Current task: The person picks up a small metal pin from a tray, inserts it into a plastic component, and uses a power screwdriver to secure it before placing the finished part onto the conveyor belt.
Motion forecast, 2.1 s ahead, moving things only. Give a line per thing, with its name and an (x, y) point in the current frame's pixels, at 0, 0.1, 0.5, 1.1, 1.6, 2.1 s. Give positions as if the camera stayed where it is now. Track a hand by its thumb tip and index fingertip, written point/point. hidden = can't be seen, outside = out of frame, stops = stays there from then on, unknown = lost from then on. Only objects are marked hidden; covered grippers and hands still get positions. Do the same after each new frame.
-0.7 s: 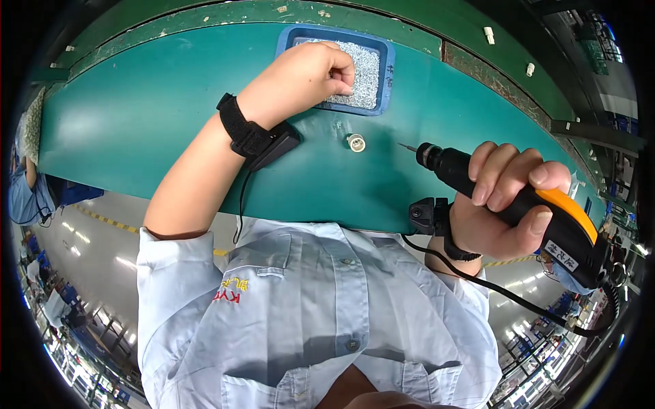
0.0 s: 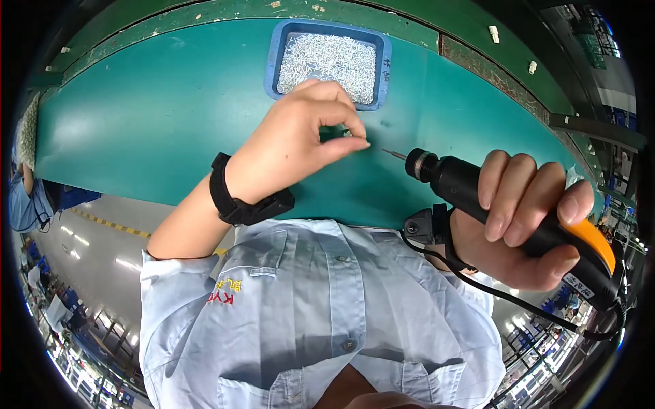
black and orange power screwdriver: (517, 213) (511, 221) (499, 224) (488, 192) (465, 162) (456, 142)
small metal pin: (368, 144) (366, 156) (372, 161) (355, 144) hidden hidden
left hand: (355, 136)/(356, 129) (357, 154)/(356, 148) (365, 169)/(367, 160) (361, 152)/(362, 134) stops
right hand: (570, 278)/(573, 215) (562, 290)/(568, 224) (545, 301)/(551, 229) (518, 208)/(496, 136) (447, 139)/(438, 99) (441, 132)/(425, 94)

